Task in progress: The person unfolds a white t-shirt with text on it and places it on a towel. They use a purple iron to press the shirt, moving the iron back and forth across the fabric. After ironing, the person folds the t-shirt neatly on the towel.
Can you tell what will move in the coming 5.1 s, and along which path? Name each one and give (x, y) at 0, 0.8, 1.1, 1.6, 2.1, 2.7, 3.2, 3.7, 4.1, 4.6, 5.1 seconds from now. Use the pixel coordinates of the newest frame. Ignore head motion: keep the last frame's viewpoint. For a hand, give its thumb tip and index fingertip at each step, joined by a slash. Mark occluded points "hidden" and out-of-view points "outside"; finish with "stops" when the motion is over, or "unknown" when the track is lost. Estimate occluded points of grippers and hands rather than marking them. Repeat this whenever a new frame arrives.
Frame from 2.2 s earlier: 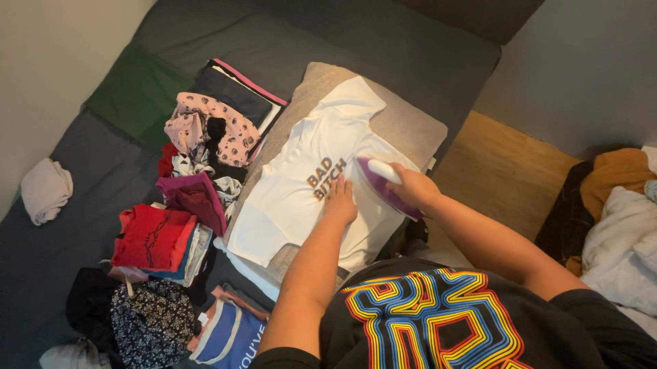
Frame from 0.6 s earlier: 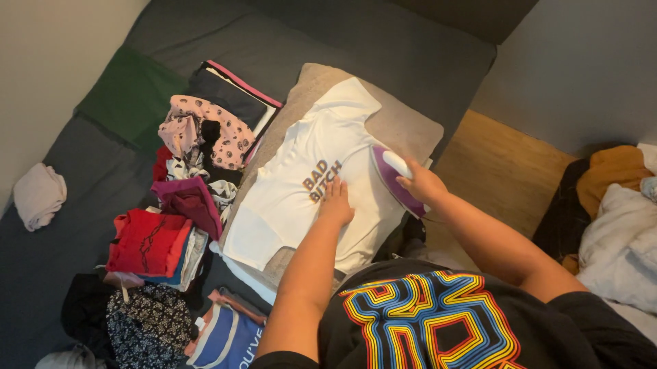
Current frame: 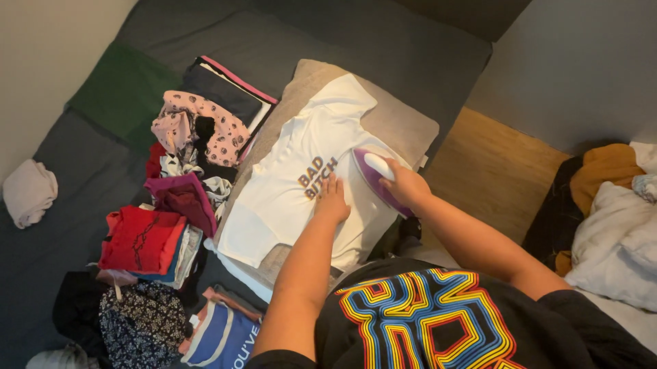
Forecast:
purple and white iron: (382, 179) (389, 169) (393, 163) (398, 159) (404, 161) (434, 168) (446, 123) (452, 44) (474, 22) (454, 33) (472, 53)
left hand: (348, 206)/(338, 180) (350, 207)/(338, 180) (350, 207)/(338, 180) (350, 207)/(337, 180) (348, 206)/(336, 178) (384, 160)/(388, 149) (388, 144)/(389, 145) (420, 118)/(410, 104) (432, 99)/(405, 101) (439, 118)/(418, 101) (410, 160)/(407, 149)
right hand: (383, 182)/(385, 162) (389, 174)/(395, 162) (394, 170)/(402, 160) (398, 168)/(405, 156) (401, 170)/(410, 160) (434, 197)/(440, 183) (458, 167)/(457, 146) (431, 110)/(441, 95) (430, 116)/(436, 100) (422, 111)/(425, 101) (435, 132)/(436, 125)

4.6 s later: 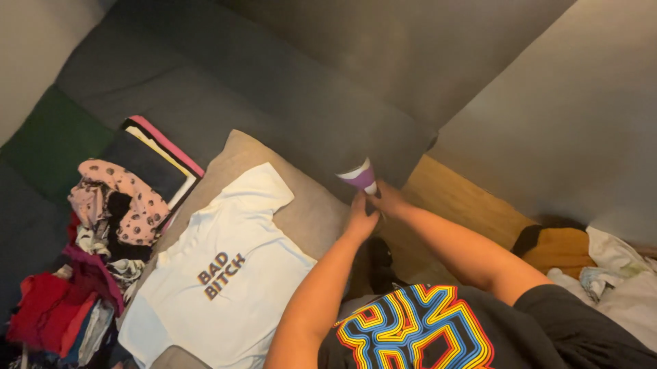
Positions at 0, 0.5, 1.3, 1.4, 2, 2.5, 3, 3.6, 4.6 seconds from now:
white t-shirt with text: (221, 278) (221, 278) (254, 256) (232, 271) (245, 291) (155, 281) (234, 249) (239, 242) (240, 253)
purple and white iron: (360, 177) (384, 190) stops
left hand: (378, 211)/(363, 189) (349, 248)/(348, 234) (222, 270)/(219, 270) (195, 294)/(204, 272) (217, 278)/(198, 257) (63, 318)/(28, 318) (235, 335)/(247, 325) (222, 299)/(221, 294) (213, 324)/(205, 328)
right hand: (367, 197)/(373, 185) (382, 216)/(385, 206) (312, 172)/(313, 168) (311, 166)/(307, 166) (228, 255)/(225, 244) (153, 217)/(143, 202) (323, 240)/(313, 231) (306, 222)/(310, 202) (276, 317)/(265, 315)

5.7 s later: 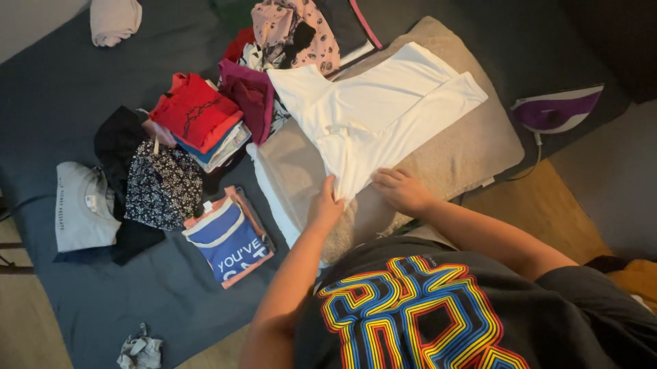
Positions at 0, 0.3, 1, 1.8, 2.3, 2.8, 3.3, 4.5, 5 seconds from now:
white t-shirt with text: (375, 116) (383, 108) (392, 111) (400, 102) (380, 105) (375, 105) (377, 106) (384, 127) (395, 114)
left hand: (341, 199)/(331, 177) (344, 193)/(333, 169) (424, 153)/(425, 144) (376, 154)/(367, 142) (328, 143)/(321, 150) (311, 141)/(308, 140) (314, 162)/(324, 163) (318, 141)/(310, 144) (333, 157)/(324, 154)
right hand: (381, 192)/(375, 185) (393, 189)/(383, 180) (500, 100)/(492, 108) (488, 85)/(489, 71) (357, 122)/(361, 126) (355, 120)/(355, 120) (384, 119)/(376, 125) (451, 58)/(452, 55) (359, 128)/(358, 122)

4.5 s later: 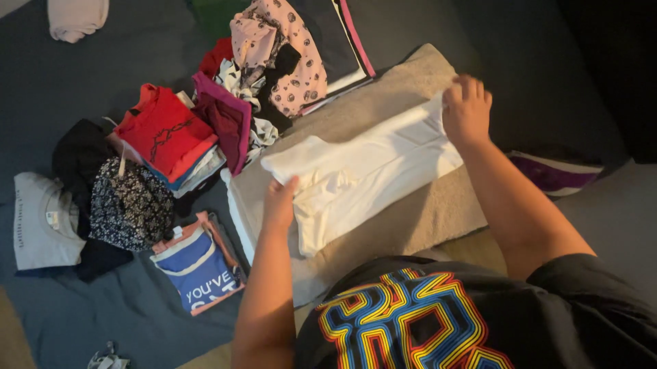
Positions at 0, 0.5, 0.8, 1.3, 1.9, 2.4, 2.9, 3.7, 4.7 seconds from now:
white t-shirt with text: (370, 167) (382, 155) (378, 171) (378, 173) (369, 182) (371, 180) (371, 187) (374, 164) (373, 164)
left hand: (300, 176)/(292, 175) (313, 197)/(305, 189) (308, 211)/(299, 202) (318, 227)/(304, 206) (276, 199)/(275, 199) (280, 204)/(277, 208) (292, 207)/(284, 188) (362, 144)/(366, 136) (398, 146)/(397, 144)
right hand: (446, 101)/(447, 100) (343, 168)/(343, 158) (343, 181)/(337, 165) (360, 207)/(357, 203) (357, 165)/(357, 160) (324, 196)/(317, 179) (328, 186)/(328, 174) (436, 109)/(442, 110) (446, 109)/(448, 106)

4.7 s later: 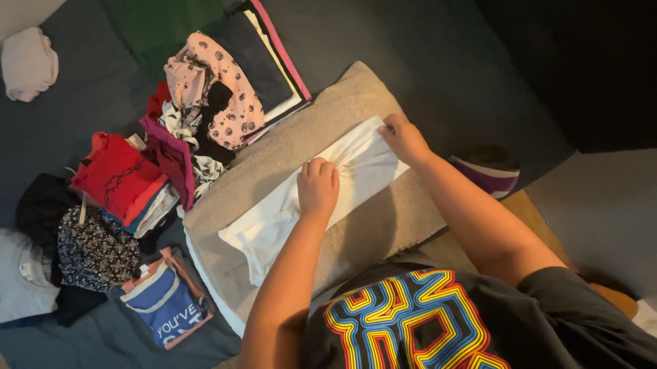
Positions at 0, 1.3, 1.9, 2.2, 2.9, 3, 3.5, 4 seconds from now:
white t-shirt with text: (313, 195) (316, 193) (318, 195) (315, 195) (326, 201) (328, 201) (322, 205) (292, 216)
left hand: (335, 174)/(332, 172) (378, 162)/(378, 154) (368, 145)/(363, 139) (369, 143)/(364, 138) (401, 201)/(403, 175) (396, 205)/(401, 187) (348, 235)/(351, 227) (244, 225)/(267, 219)
right hand: (378, 132)/(382, 128) (405, 153)/(396, 146) (396, 165)/(397, 157) (388, 145)/(388, 141) (410, 147)/(415, 141) (407, 154)/(414, 145) (383, 160)/(387, 145) (288, 228)/(291, 202)

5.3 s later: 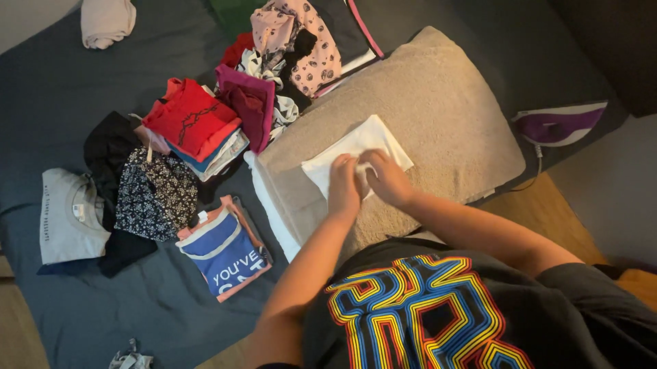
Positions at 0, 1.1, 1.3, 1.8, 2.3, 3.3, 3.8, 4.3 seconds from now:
purple and white iron: (558, 124) (558, 124) (558, 124) (558, 124) (558, 124) (511, 132) (375, 159) (353, 165)
left hand: (364, 174)/(358, 157) (367, 185)/(351, 159) (377, 197)/(380, 179) (388, 197)/(391, 185) (487, 179)/(505, 155) (439, 153)/(442, 125) (348, 168)/(337, 147) (341, 173)/(325, 154)
right hand: (367, 169)/(359, 161) (408, 175)/(405, 164) (413, 174)/(408, 163) (414, 176)/(403, 169) (499, 173)/(513, 148) (504, 142)/(517, 132) (373, 162)/(382, 145) (346, 162)/(342, 139)

